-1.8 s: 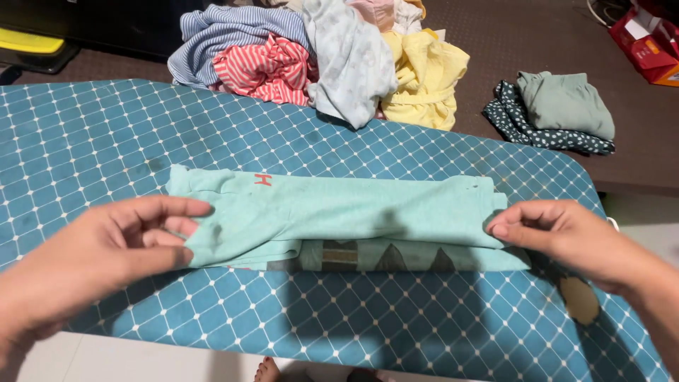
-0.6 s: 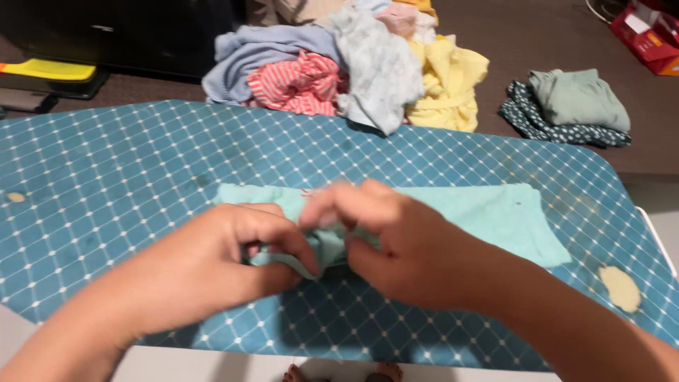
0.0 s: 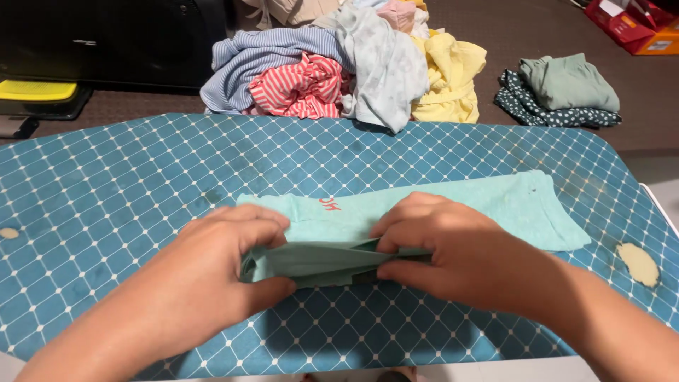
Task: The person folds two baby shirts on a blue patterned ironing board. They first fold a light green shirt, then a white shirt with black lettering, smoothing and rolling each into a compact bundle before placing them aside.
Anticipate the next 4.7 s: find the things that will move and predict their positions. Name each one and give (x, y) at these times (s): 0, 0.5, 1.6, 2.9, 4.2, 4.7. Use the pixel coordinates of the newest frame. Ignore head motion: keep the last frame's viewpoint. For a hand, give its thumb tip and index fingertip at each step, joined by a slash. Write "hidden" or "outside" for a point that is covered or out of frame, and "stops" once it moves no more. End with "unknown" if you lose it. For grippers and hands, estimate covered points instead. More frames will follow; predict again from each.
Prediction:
light green baby shirt: (377, 223) (367, 225) (407, 230) (410, 234) (403, 229) (402, 226)
left hand: (289, 287)/(284, 252) (288, 203)/(266, 173) (371, 220)/(344, 185) (303, 208)/(277, 182) (540, 250)/(544, 241) (555, 237)/(548, 219)
right hand: (385, 277)/(385, 261) (374, 208)/(368, 173) (443, 222)/(444, 177) (550, 200)/(568, 206) (527, 166)/(519, 155) (520, 182)/(526, 184)

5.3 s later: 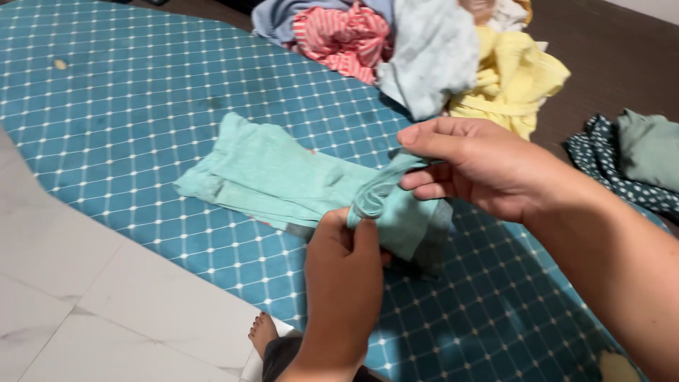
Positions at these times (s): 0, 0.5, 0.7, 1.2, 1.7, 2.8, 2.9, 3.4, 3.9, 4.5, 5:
light green baby shirt: (318, 196) (289, 172) (289, 171) (310, 192) (297, 191) (295, 192) (296, 193) (301, 194) (305, 191) (333, 195) (361, 221)
left hand: (369, 216)/(378, 221) (362, 216)/(366, 175) (368, 231)/(363, 178) (283, 177)/(263, 124) (231, 159)/(208, 132) (200, 180)/(235, 128) (194, 179)/(233, 126) (234, 124)/(202, 118) (244, 132)/(223, 121) (309, 122)/(297, 82) (351, 135)/(375, 99)
right hand: (412, 135)/(403, 144) (428, 160)/(420, 144) (363, 223)/(364, 171) (391, 193)/(392, 146) (347, 218)/(353, 162) (324, 224)/(326, 168) (324, 223)/(327, 167) (326, 229)/(329, 169) (303, 253)/(304, 191) (403, 203)/(400, 163) (460, 224)/(448, 213)

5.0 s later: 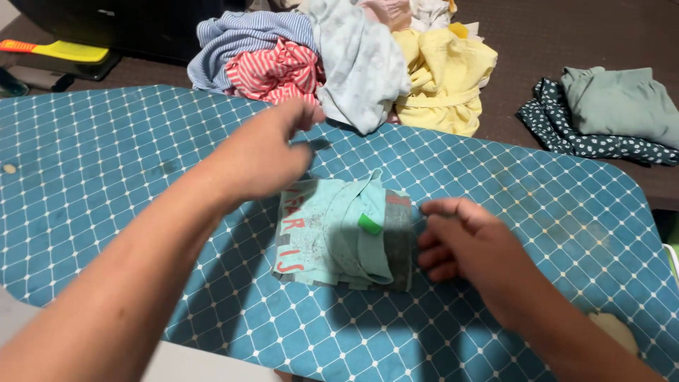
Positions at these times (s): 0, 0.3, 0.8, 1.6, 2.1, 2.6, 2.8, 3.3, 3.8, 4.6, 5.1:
light green baby shirt: (343, 233) (342, 232) (371, 218) (365, 210) (361, 229) (359, 224) (353, 221) (354, 229) (361, 230) (361, 227) (356, 234)
left hand: (311, 159)/(327, 121) (301, 201)/(316, 171) (346, 251)/(340, 249) (329, 239)/(333, 244) (321, 255)/(315, 234) (313, 191)/(320, 203) (304, 185)/(313, 191) (302, 198)/(310, 200) (317, 212)/(325, 184) (313, 240)/(288, 194) (313, 268)/(307, 271)
right hand: (430, 215)/(420, 206) (391, 260)/(394, 198) (435, 148)/(428, 146) (432, 249)/(442, 248) (422, 278)/(417, 257) (411, 214)/(398, 198) (403, 201)/(372, 190) (404, 211)/(403, 203) (420, 197)/(406, 186) (455, 203)/(443, 212) (402, 292)/(416, 305)

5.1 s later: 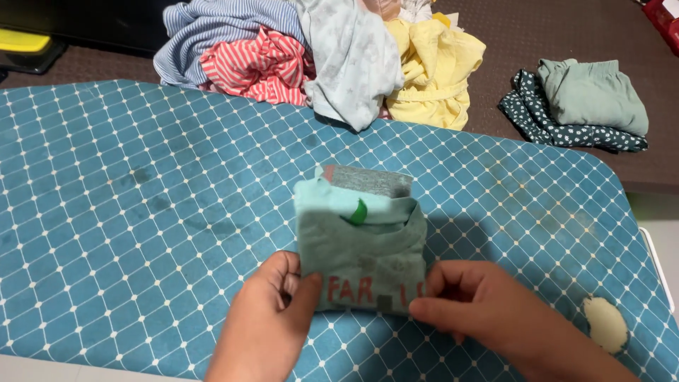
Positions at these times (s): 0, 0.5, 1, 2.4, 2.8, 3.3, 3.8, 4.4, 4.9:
light green baby shirt: (361, 242) (394, 255) (363, 244) (375, 245) (381, 230) (369, 237) (491, 166) (621, 89) (605, 71)
left hand: (317, 280)/(309, 283) (404, 216)/(398, 196) (398, 153)/(398, 147) (323, 211)/(316, 198) (333, 167)/(320, 140) (344, 223)/(318, 193) (455, 112)/(463, 113) (603, 88)/(559, 60) (572, 82)/(578, 57)
right hand: (413, 299)/(426, 309) (400, 296)/(409, 307) (404, 302)/(415, 314) (424, 214)/(420, 201) (439, 205)/(439, 204) (395, 214)/(388, 205) (537, 155)/(496, 157) (653, 102)/(623, 94) (631, 77)/(612, 70)

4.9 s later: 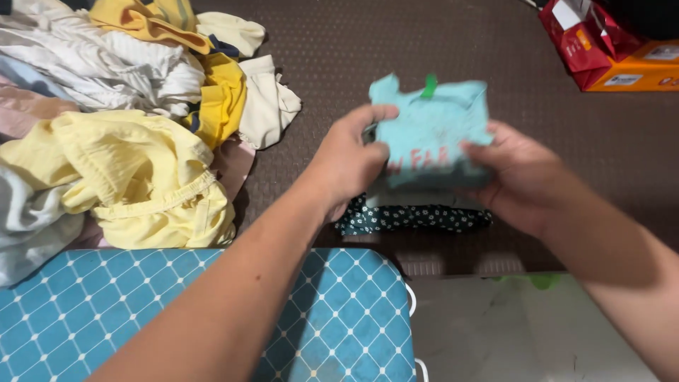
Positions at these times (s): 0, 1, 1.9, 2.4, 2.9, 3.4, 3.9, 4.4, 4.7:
light green baby shirt: (433, 133) (400, 172) stops
white shirt with black lettering: (30, 223) (30, 223) (30, 223) outside outside (213, 198) (309, 245) outside outside
left hand: (382, 154)/(396, 113) (310, 167)/(316, 154) outside outside outside outside outside outside outside
right hand: (466, 140)/(453, 125) (471, 158)/(470, 138) (115, 231)/(129, 189) outside/(59, 175) outside (247, 97)/(185, 62) (344, 149)/(312, 110) outside outside/(9, 255)

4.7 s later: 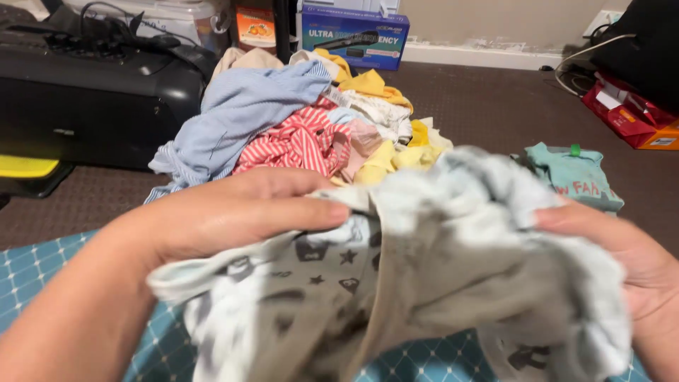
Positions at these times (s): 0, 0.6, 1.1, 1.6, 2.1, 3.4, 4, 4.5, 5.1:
white shirt with black lettering: (408, 271) (383, 271) (381, 292) (374, 304) (408, 108) (357, 327) (367, 331) (350, 318) (333, 344)
left hand: (333, 221)/(351, 215) (371, 336)/(352, 304) (171, 323)/(198, 302) (248, 304)/(268, 289) (170, 60)/(193, 11) (530, 326)/(508, 306) (493, 290)/(488, 274) (493, 301)/(504, 298) (420, 292)/(432, 288)
right hand: (524, 211)/(482, 197) (483, 294)/(494, 261) (580, 263)/(558, 259) (490, 322)/(478, 289) (603, 203)/(593, 165) (548, 282)/(528, 292) (561, 259)/(526, 239) (513, 259)/(512, 285) outside

